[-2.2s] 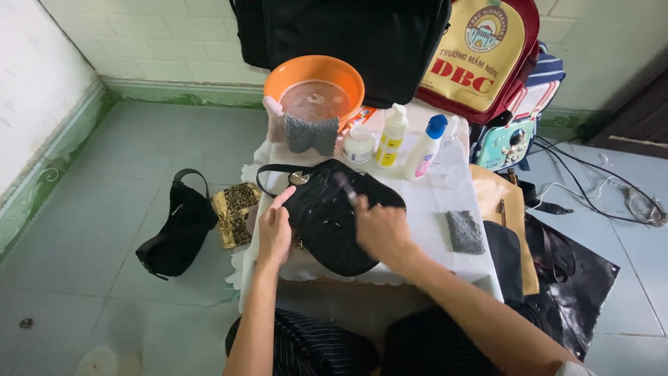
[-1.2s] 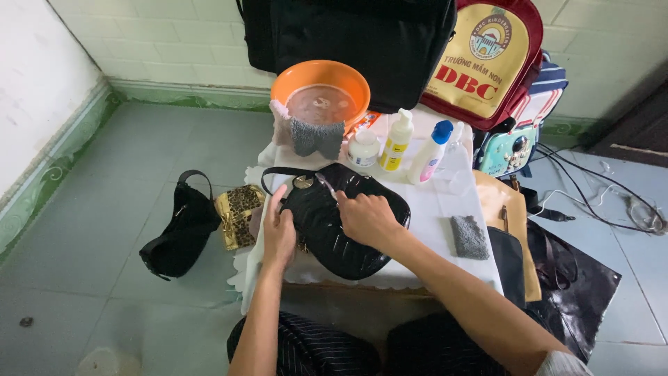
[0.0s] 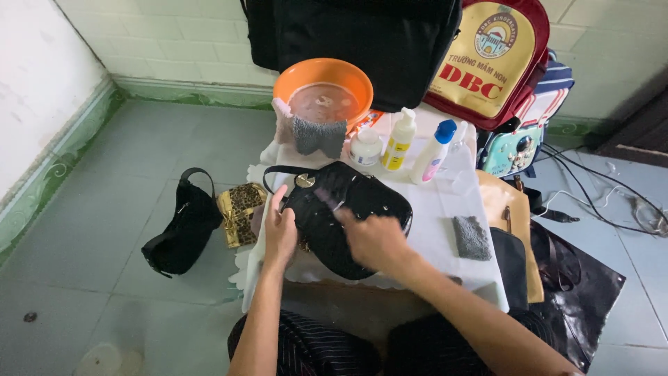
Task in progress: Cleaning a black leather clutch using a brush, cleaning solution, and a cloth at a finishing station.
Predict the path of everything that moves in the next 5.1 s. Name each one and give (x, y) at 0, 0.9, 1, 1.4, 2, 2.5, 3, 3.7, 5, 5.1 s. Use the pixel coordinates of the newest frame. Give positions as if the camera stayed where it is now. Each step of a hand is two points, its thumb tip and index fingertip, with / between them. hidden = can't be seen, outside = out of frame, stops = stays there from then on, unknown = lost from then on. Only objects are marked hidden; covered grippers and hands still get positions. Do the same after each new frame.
pink toothbrush: (331, 205) (322, 205) (301, 224) (347, 189) (360, 202) (369, 190) (350, 194) (329, 247) (394, 215) (373, 230)
left hand: (290, 214)/(286, 187) (291, 215)/(292, 191) (289, 216)/(298, 201) (289, 213)/(288, 185) (289, 214)/(289, 186) (288, 215)/(291, 186) (289, 213)/(290, 185) (288, 213)/(306, 197) stops
right hand: (358, 225)/(350, 211) (340, 229)/(337, 218) (325, 248)/(317, 233) (358, 224)/(354, 201) (376, 234)/(369, 219) (384, 220)/(375, 199) (366, 223)/(361, 204) (354, 275)/(348, 253) (407, 246)/(396, 224) (394, 261)/(381, 236)

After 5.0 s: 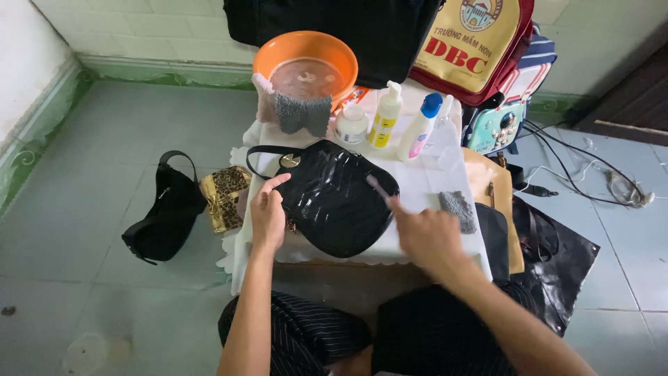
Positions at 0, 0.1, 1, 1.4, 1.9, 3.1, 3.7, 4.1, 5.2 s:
pink toothbrush: (382, 192) (361, 208) (362, 193) (359, 185) (337, 204) (340, 172) (324, 186) (308, 202) (339, 247)
left hand: (278, 196)/(290, 176) (279, 197)/(291, 176) (277, 198)/(289, 176) (277, 199)/(289, 177) (278, 198)/(290, 176) (277, 196)/(268, 166) (281, 193)/(277, 166) (284, 192)/(283, 164) (278, 200)/(280, 171)
right hand: (396, 222)/(384, 202) (383, 238)/(369, 214) (381, 219)/(375, 205) (382, 220)/(369, 193) (367, 235)/(357, 213) (362, 206)/(354, 187) (348, 205)/(345, 196) (334, 221)/(329, 214) (371, 264)/(363, 250)

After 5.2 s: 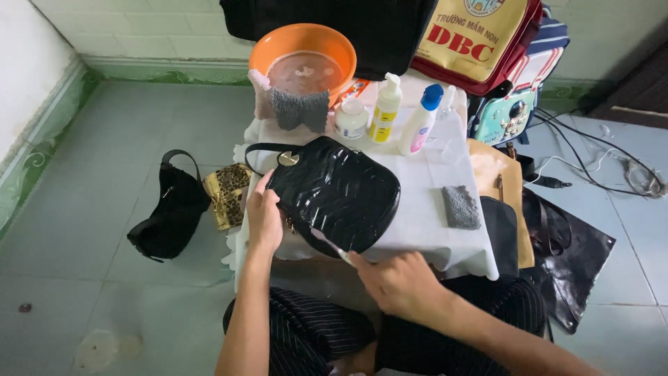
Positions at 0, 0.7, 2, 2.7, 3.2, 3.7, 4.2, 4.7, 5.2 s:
black quilted leather clutch: (335, 195) (339, 190) (330, 195) (335, 192) (324, 184) stops
pink toothbrush: (334, 247) (328, 235) (330, 224) (329, 215) (339, 239) (333, 239) (352, 245) (345, 248) (355, 234)
left hand: (274, 200)/(277, 170) (292, 209)/(292, 198) (282, 159)/(294, 162) (275, 161)/(286, 168) (256, 174)/(270, 179) (261, 175)/(273, 194) (261, 176)/(275, 189) stops
right hand: (366, 264)/(359, 250) (362, 265)/(352, 238) (357, 194)/(346, 203) (363, 193)/(349, 199) (380, 255)/(363, 245) (362, 264)/(354, 237) (385, 272)/(379, 246) (375, 278)/(365, 258) (381, 265)/(373, 242)

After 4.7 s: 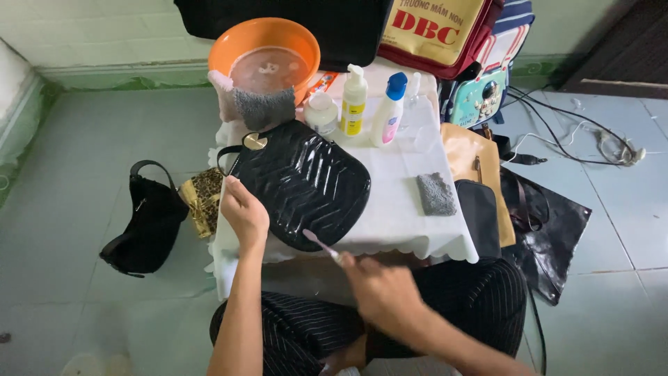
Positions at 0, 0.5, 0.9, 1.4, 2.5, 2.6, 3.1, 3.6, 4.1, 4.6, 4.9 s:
pink toothbrush: (325, 247) (335, 231) (308, 223) (277, 177) (289, 159) (263, 177) (259, 186) (361, 195) (342, 227) (345, 203) (355, 189)
left hand: (226, 177)/(251, 192) (228, 177)/(251, 191) (252, 189)/(257, 173) (254, 191)/(247, 162) (235, 179)/(252, 176) (234, 178)/(252, 174) (234, 179)/(247, 176) (240, 176)/(251, 178) (238, 181)/(252, 189) (239, 181)/(253, 186) (236, 181)/(246, 177)
right hand: (358, 274)/(346, 254) (364, 259)/(354, 236) (334, 247)/(327, 225) (316, 194)/(299, 177) (304, 177)/(304, 173) (285, 190)/(284, 188) (293, 198)/(280, 193) (388, 235)/(374, 199) (379, 264)/(363, 224) (368, 241)/(359, 200) (376, 229)/(368, 208)

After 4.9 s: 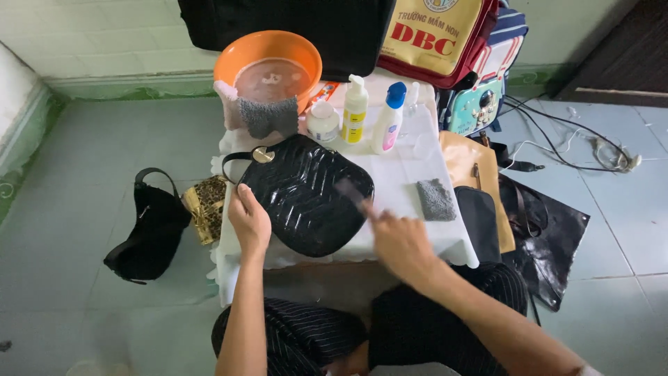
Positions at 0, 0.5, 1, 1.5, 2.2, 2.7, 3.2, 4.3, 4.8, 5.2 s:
pink toothbrush: (356, 197) (372, 201) (346, 241) (332, 224) (378, 208) (341, 206) (360, 183) (341, 185) (357, 213) (360, 207)
right hand: (377, 236)/(369, 216) (392, 244)/(382, 225) (381, 274)/(362, 239) (368, 244)/(355, 228) (405, 244)/(394, 213) (370, 230)/(358, 214) (380, 213)/(371, 196) (359, 215)/(349, 196) (380, 250)/(369, 216) (381, 246)/(369, 210)

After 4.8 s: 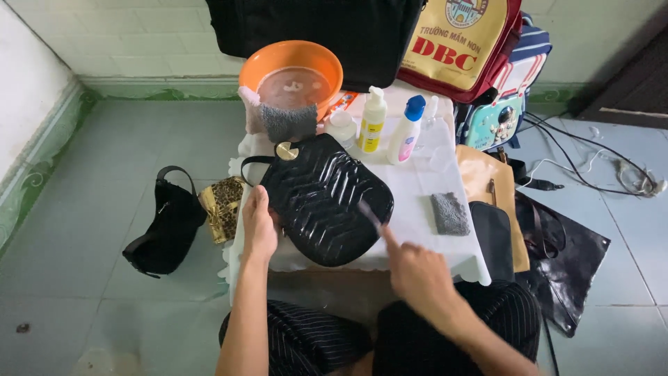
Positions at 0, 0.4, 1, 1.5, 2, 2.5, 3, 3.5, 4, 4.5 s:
pink toothbrush: (373, 218) (376, 213) (335, 248) (334, 201) (345, 179) (352, 179) (349, 184) (308, 177) (299, 174) (287, 206)
left hand: (261, 190)/(276, 187) (260, 189)/(273, 185) (269, 186)/(275, 181) (287, 201)/(281, 177) (270, 191)/(277, 184) (275, 189)/(279, 181) (271, 190)/(275, 178) (275, 187)/(273, 180) (274, 190)/(274, 182) (262, 186)/(272, 183)
right hand: (394, 256)/(384, 221) (396, 252)/(386, 216) (365, 267)/(356, 258) (358, 232)/(345, 214) (358, 209)/(350, 189) (369, 211)/(363, 191) (366, 219)/(360, 192) (324, 193)/(325, 188) (317, 190)/(313, 177) (316, 221)/(305, 210)

